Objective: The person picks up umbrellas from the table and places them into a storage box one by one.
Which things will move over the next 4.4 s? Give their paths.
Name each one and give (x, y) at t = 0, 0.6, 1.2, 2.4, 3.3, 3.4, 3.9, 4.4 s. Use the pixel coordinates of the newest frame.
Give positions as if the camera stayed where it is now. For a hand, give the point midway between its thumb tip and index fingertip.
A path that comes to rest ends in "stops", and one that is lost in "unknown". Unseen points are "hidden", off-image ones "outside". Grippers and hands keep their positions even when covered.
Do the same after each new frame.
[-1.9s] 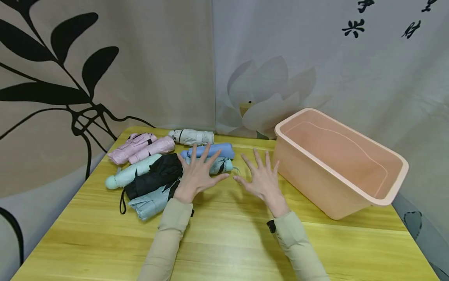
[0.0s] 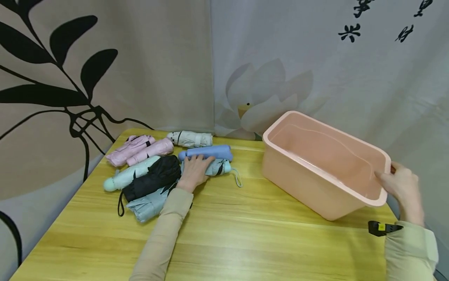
pink plastic storage box: (323, 165) (309, 169) (298, 174) (273, 183) (263, 184) stops
light blue folded umbrella: (207, 167) (206, 163) (199, 156) (190, 138) (196, 134) (197, 134) (211, 132) (223, 132)
left hand: (209, 167) (207, 162) (200, 155) (191, 137) (199, 133) (201, 133) (213, 131) (224, 132)
right hand: (377, 168) (361, 160) (346, 157) (319, 157) (309, 157) stops

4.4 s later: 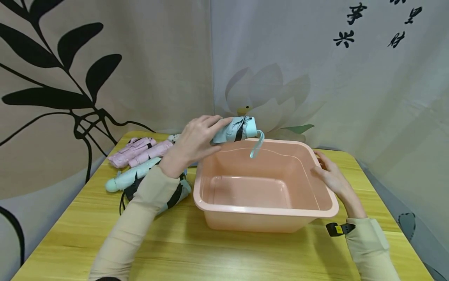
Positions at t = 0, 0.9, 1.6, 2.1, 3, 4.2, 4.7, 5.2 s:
light blue folded umbrella: (222, 132) (255, 135) (271, 144) (276, 153) (278, 169) (274, 175) (271, 175) (262, 196)
left hand: (224, 133) (256, 137) (273, 146) (278, 156) (281, 172) (271, 177) (269, 178) (276, 174)

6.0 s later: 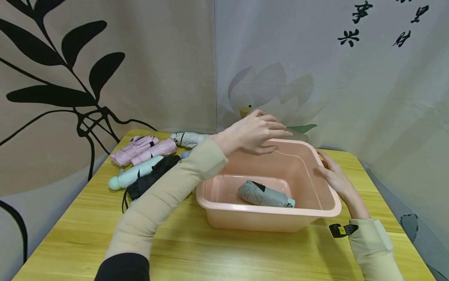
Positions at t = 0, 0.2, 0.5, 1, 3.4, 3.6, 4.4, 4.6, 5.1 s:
periwinkle blue folded umbrella: (185, 155) (185, 155) (185, 155) (185, 155) hidden hidden (204, 140) (203, 139) (201, 133)
left hand: (279, 142) (268, 134) (250, 129) (219, 125) unknown

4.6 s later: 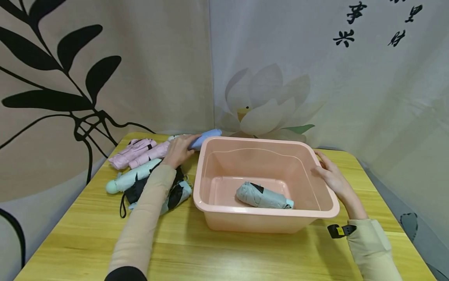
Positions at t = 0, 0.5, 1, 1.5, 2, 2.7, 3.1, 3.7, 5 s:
periwinkle blue folded umbrella: (200, 141) (198, 135) (201, 128) (210, 123) (216, 122) (228, 127) (238, 130) (256, 141) (268, 158)
left hand: (194, 142) (191, 136) (193, 128) (203, 124) (208, 124) (225, 128) (236, 132) (251, 141) (262, 158)

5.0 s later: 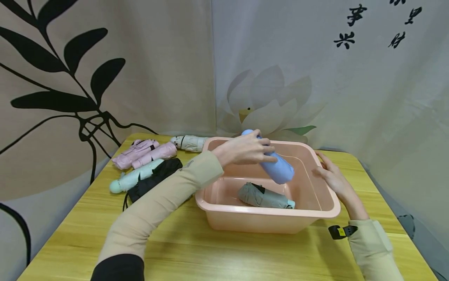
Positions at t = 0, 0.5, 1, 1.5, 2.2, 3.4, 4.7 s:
periwinkle blue folded umbrella: (269, 158) (274, 163) (276, 170) (267, 178) (247, 181) stops
left hand: (264, 158) (268, 165) (269, 170) (276, 168) (274, 161) (186, 166) (178, 201)

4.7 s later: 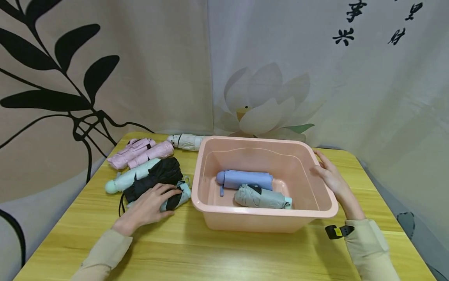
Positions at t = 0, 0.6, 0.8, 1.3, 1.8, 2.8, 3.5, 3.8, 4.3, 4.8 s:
light blue and black folded umbrella: (160, 201) (160, 200) (160, 200) (159, 200) (159, 198) (152, 186) (152, 176) (152, 172) (153, 164) (159, 160)
left hand: (175, 201) (173, 202) (173, 202) (171, 201) (171, 200) (165, 188) (165, 179) (167, 175) (168, 168) (173, 164)

